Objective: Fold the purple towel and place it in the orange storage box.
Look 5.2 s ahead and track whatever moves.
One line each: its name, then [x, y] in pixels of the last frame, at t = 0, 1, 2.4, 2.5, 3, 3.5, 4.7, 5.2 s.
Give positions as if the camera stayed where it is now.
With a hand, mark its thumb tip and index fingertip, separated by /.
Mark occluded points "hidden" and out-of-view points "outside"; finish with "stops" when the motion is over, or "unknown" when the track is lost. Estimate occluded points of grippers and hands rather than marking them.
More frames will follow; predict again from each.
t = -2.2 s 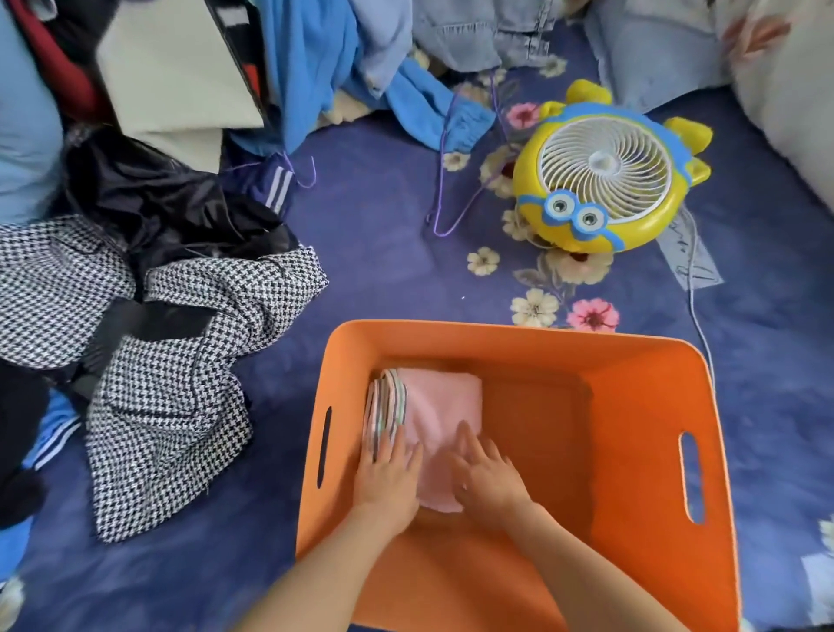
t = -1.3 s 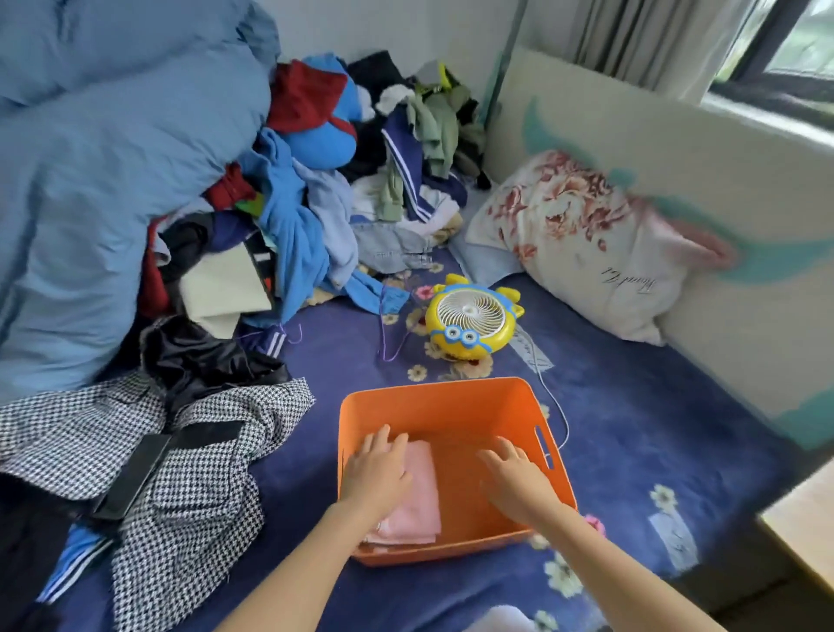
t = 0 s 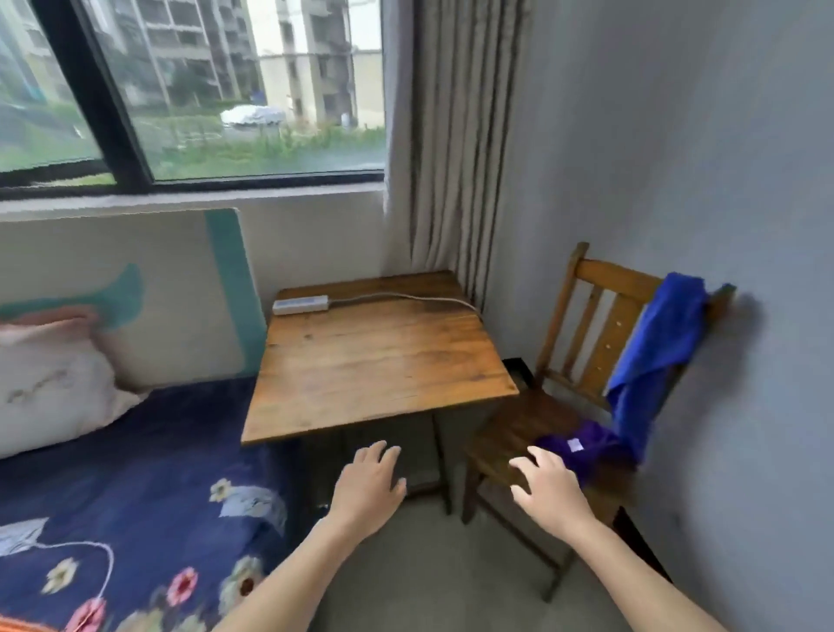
purple towel: [584, 450] [584, 450] [584, 450] [584, 450] [583, 417] [639, 333] [699, 269] [695, 283]
left hand: [405, 469]/[399, 434] [576, 432]/[572, 420] [550, 450]/[536, 448] [545, 456]/[532, 455] [568, 429]/[552, 423] [621, 327]/[610, 315] [679, 224]/[680, 219] [659, 254]/[655, 250]
right hand: [509, 477]/[506, 450] [746, 491]/[743, 477] [598, 459]/[581, 438] [599, 472]/[584, 452] [592, 410]/[592, 411] [641, 304]/[639, 299] [688, 202]/[687, 200] [678, 206]/[689, 208]

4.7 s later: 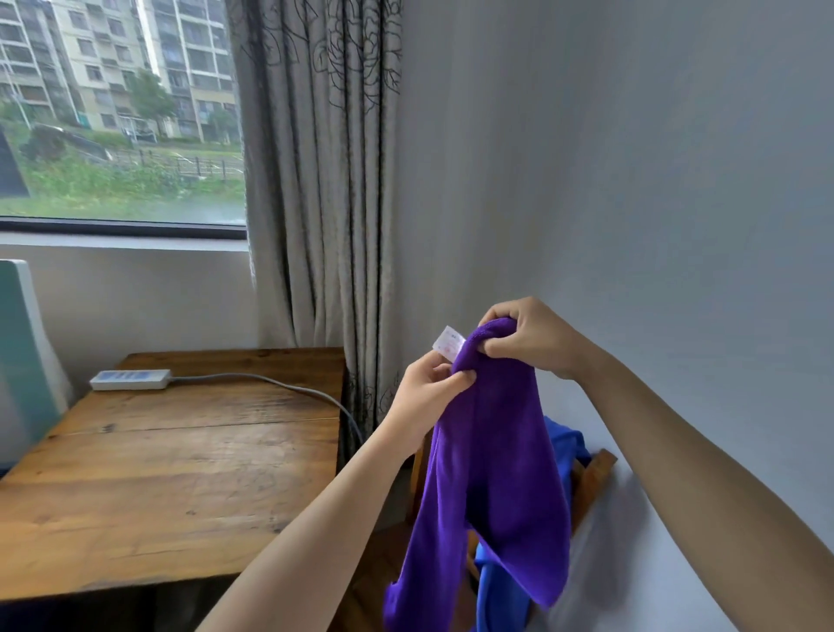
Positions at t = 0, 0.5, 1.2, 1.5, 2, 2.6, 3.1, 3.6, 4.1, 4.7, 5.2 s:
purple towel: [489, 463] [483, 484] [447, 484] [409, 542] [354, 629] outside outside outside [372, 625] outside outside
left hand: [475, 377]/[475, 369] [451, 417]/[446, 409] [349, 630]/[350, 619] outside outside outside outside outside outside outside outside
right hand: [483, 346]/[474, 344] [462, 352]/[473, 359] [491, 346]/[496, 344] [446, 414]/[445, 413] outside outside outside outside/[428, 630] [426, 558]/[444, 537] outside outside

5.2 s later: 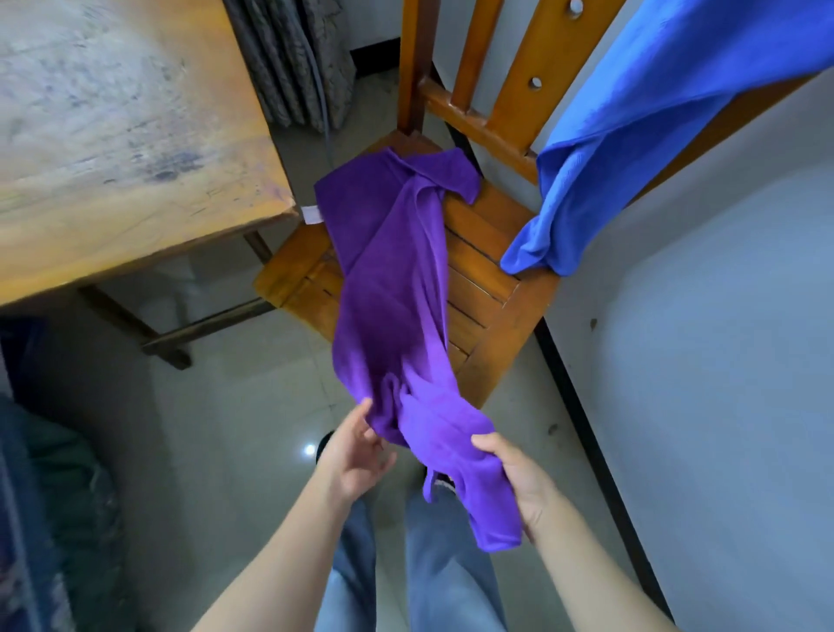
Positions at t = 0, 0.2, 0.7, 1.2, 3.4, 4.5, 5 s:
purple towel: [397, 326] [404, 338] [422, 361] [423, 371] [382, 283] [395, 300] [390, 290]
left hand: [372, 399]/[382, 411] [365, 417]/[372, 415] [317, 452]/[317, 449] [297, 454]/[307, 443] [313, 293]/[298, 284] [304, 356]/[285, 321] [301, 275]/[301, 296]
right hand: [451, 450]/[448, 442] [479, 478]/[459, 461] [571, 435]/[566, 416] [569, 453]/[560, 406] [444, 270]/[456, 250] [521, 291]/[516, 285] [485, 283]/[470, 270]

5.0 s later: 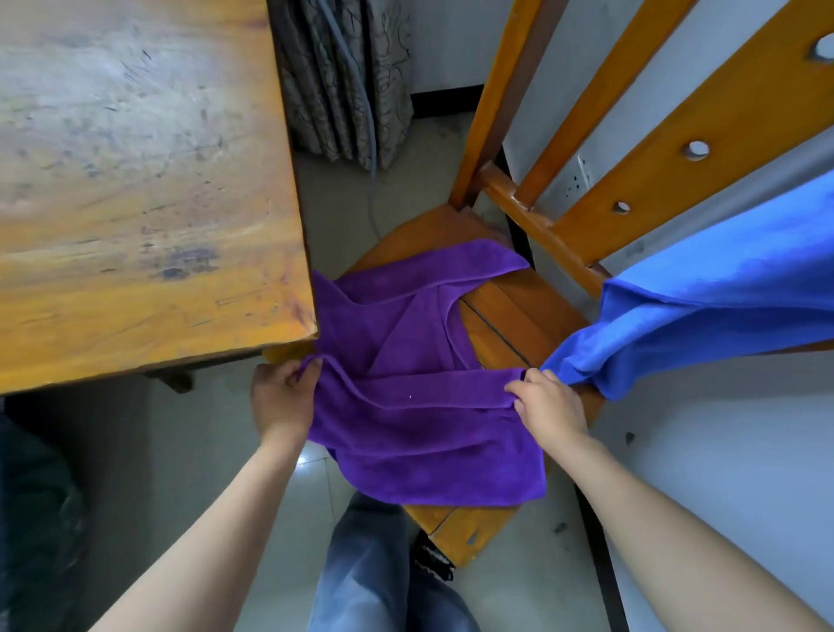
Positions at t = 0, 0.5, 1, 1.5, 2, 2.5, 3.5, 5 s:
purple towel: [410, 384] [425, 378] [427, 377] [436, 385] [441, 386] [433, 378] [423, 371] outside
left hand: [315, 356]/[312, 378] [327, 302]/[320, 298] [340, 305]/[338, 301] [362, 345]/[362, 336] [347, 384]/[349, 371] [350, 399]/[348, 384] [336, 407]/[339, 394] outside
right hand: [519, 392]/[503, 370] [517, 290]/[514, 292] [509, 290]/[508, 292] [529, 316]/[526, 315] [538, 316]/[530, 312] [501, 275]/[492, 263] [467, 245]/[461, 241] outside

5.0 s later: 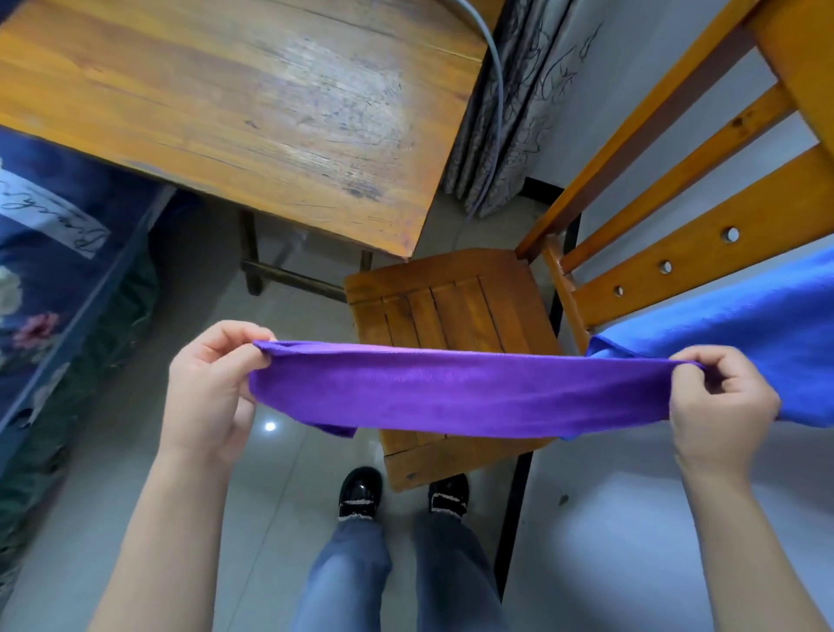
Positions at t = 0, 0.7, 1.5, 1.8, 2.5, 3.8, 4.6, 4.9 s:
purple towel: [463, 391] [448, 366] [448, 370] [449, 382] [436, 389] [438, 364] [438, 379] [404, 364]
left hand: [267, 354]/[278, 345] [362, 433]/[344, 421] [344, 447]/[344, 448] [336, 458]/[333, 451] [302, 459]/[298, 446] [362, 397]/[365, 397] [362, 420]/[362, 412] [356, 417]/[361, 412]
right hand: [684, 367]/[654, 347] [524, 429]/[530, 414] [532, 461]/[541, 461] [554, 465]/[559, 466] [564, 447]/[558, 442] [506, 398]/[506, 418] [489, 385]/[499, 392] [386, 386]/[395, 385]

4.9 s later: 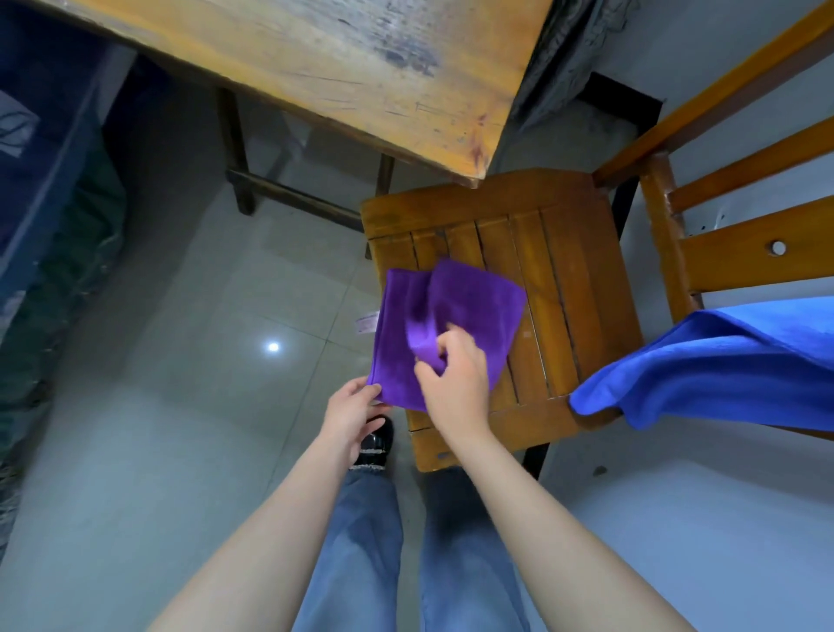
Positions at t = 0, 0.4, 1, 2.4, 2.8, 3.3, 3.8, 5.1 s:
purple towel: [443, 326] [434, 323] [429, 342] [799, 348] hidden hidden hidden hidden
left hand: [377, 387]/[384, 381] [372, 389]/[381, 382] [401, 407]/[388, 363] [615, 438]/[689, 363] unknown
right hand: [420, 358]/[434, 358] [392, 372]/[394, 364] [445, 458]/[444, 400] outside unknown

